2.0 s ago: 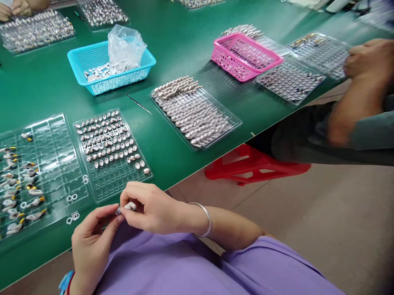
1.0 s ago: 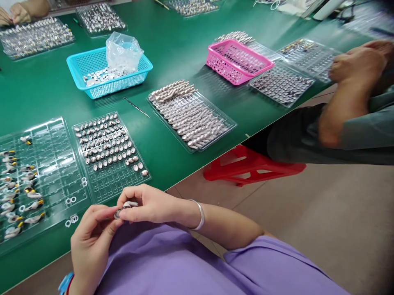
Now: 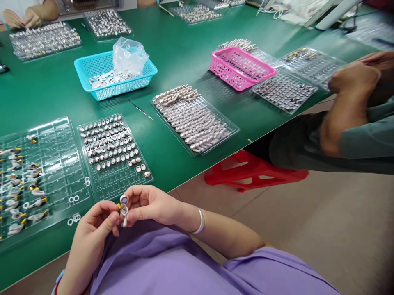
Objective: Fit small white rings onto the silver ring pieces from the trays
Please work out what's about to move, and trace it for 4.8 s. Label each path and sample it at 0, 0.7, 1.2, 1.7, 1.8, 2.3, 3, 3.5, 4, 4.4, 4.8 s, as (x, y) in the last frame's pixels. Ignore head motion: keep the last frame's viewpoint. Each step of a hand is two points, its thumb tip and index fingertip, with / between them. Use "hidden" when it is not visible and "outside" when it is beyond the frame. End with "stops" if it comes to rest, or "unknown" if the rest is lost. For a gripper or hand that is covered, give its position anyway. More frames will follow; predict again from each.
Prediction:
white earbud body with stem: (124, 216) (124, 217) (124, 218) (126, 219) (126, 218) (128, 227) (126, 214) (124, 213) stops
round white and silver earbud cap: (124, 200) (119, 204) (130, 209) (131, 219) (132, 220) hidden hidden hidden hidden hidden hidden
left hand: (119, 212)/(117, 210) (123, 216)/(119, 220) (124, 215)/(117, 222) (127, 217)/(124, 219) (127, 220)/(124, 222) (125, 220)/(123, 218) (126, 221)/(128, 212) (124, 218)/(127, 212) (124, 217)/(125, 212) (120, 214)/(122, 213) (123, 215)/(120, 213)
right hand: (130, 221)/(124, 205) (127, 225)/(127, 209) (126, 229)/(125, 212) (128, 223)/(128, 219) (130, 219)/(127, 218) (128, 218)/(124, 223) (131, 216)/(127, 213) (132, 212)/(126, 212) (131, 214)/(125, 214) stops

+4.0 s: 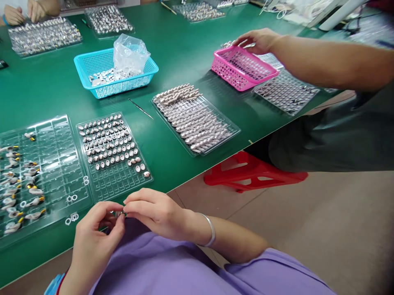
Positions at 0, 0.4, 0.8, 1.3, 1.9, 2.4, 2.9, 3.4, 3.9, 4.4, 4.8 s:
left hand: (123, 217)/(123, 212) (119, 214)/(121, 213) (122, 215)/(119, 213) (123, 219)/(118, 214) (122, 219)/(123, 213) (122, 223)/(123, 218) (124, 224)/(126, 221) (120, 221)/(121, 219) (123, 223)/(125, 227) (124, 226)/(126, 227) (124, 226)/(128, 232)
right hand: (130, 214)/(124, 214) (129, 214)/(122, 217) (127, 215)/(121, 214) (127, 216)/(123, 217) (129, 216)/(124, 216) (129, 218)/(122, 219) (131, 219)/(123, 224) (130, 220)/(122, 221) (130, 223)/(123, 222) (130, 222)/(123, 224) (131, 223)/(124, 226)

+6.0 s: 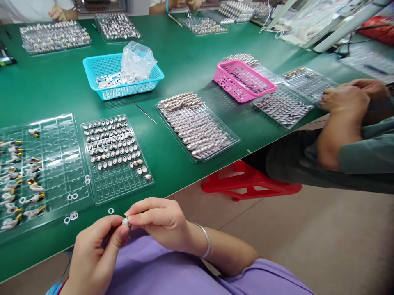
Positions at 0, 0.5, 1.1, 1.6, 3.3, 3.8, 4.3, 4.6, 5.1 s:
white earbud body with stem: (126, 222) (126, 223) (131, 236) (131, 248) (186, 98) hidden hidden hidden hidden
white earbud body with stem and yellow tab: hidden hidden hidden hidden hidden (0, 165) (99, 198) (111, 209) (115, 206)
left hand: (125, 227)/(129, 233) (125, 229)/(130, 230) (134, 239)/(134, 257) (140, 248)/(134, 265) (83, 209)/(82, 203) outside/(4, 170) (99, 200)/(98, 204) (104, 212)/(103, 204) (106, 216)/(108, 216)
right hand: (136, 222)/(127, 228) (136, 221)/(127, 231) (132, 232)/(136, 241) (138, 240)/(137, 255) (189, 99)/(182, 102) (142, 179)/(132, 180) (96, 229)/(97, 207) (112, 220)/(107, 210) (116, 214)/(112, 206)

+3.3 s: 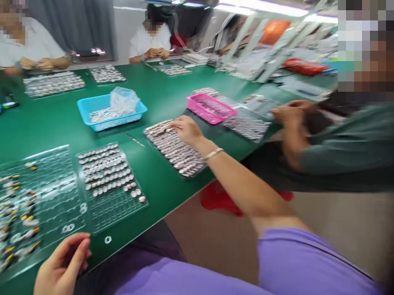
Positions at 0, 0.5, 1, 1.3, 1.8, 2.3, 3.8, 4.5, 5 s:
white earbud body with stem and yellow tab: hidden (4, 200) (99, 225) (111, 236) (115, 234) (122, 238) (128, 240) (131, 239) (132, 240)
left hand: (82, 241)/(80, 235) outside/(6, 204) (98, 228)/(97, 233) (103, 241)/(102, 232) (105, 246)/(107, 245) (108, 247)/(112, 243) (111, 250)/(111, 260) (115, 249)/(116, 260) (118, 250)/(116, 263)
right hand: (173, 128)/(168, 130) (139, 203)/(130, 205) (96, 259)/(98, 234) (112, 248)/(107, 237) (115, 242)/(111, 234) (118, 238)/(119, 245) (119, 249)/(121, 250) (121, 248)/(125, 249) (122, 252)/(125, 252)

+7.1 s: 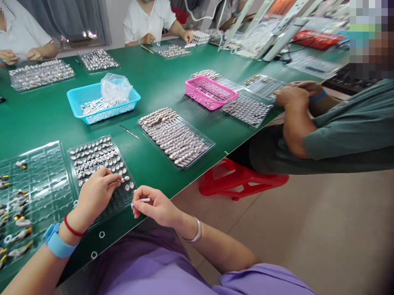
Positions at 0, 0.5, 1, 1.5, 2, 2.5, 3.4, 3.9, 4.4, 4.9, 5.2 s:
white earbud body with stem and yellow tab: (140, 202) (129, 212) (125, 229) (119, 226) (119, 228) (120, 230) (119, 223) (121, 225) (119, 229) (113, 234) (114, 238)
round white and silver earbud cap: (119, 179) (115, 197) (108, 221) (106, 233) (107, 234) (107, 237) (108, 235) (109, 234) (106, 234) (105, 224) (120, 224)
left hand: (117, 181)/(121, 180) (113, 203)/(112, 199) (110, 228)/(106, 218) (112, 238)/(109, 227) (112, 241)/(109, 229) (110, 241)/(109, 229) (109, 241)/(111, 230) (108, 239)/(111, 228) (106, 240)/(108, 228) (105, 236)/(104, 228) (109, 239)/(106, 242)
right hand: (131, 205)/(136, 205) (121, 220)/(125, 219) (116, 239)/(118, 241) (111, 233)/(114, 234) (112, 234)/(114, 236) (113, 235)/(115, 238) (108, 240)/(110, 235) (108, 236)/(110, 236) (107, 240)/(107, 232) (115, 243)/(110, 230) (114, 252)/(110, 231)

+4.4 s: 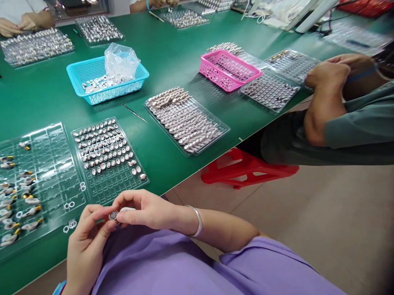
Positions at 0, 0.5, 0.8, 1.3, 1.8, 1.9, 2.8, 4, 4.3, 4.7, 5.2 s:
white earbud body with stem and yellow tab: (126, 211) (120, 215) (120, 218) (120, 221) (120, 222) (120, 223) (121, 221) (115, 221) (118, 216) (119, 218) (119, 221)
round white and silver earbud cap: (113, 215) (112, 205) (128, 206) (127, 221) (126, 221) (126, 222) hidden hidden hidden hidden hidden
left hand: (112, 220)/(114, 210) (111, 217)/(110, 209) (116, 220)/(113, 222) (119, 222)/(114, 227) (121, 225)/(122, 219) (120, 228)/(122, 221) (119, 229)/(122, 218) (113, 224)/(117, 218) (114, 222)/(118, 213) (118, 220)/(119, 224) (117, 224)/(121, 246)
right hand: (114, 221)/(114, 213) (123, 224)/(117, 211) (121, 232)/(116, 212) (118, 241)/(120, 220) (118, 231)/(120, 224) (120, 235)/(119, 224) (126, 224)/(125, 221) (123, 224)/(116, 225) (121, 219)/(115, 217) (120, 222)/(121, 219) (123, 225)/(118, 224)

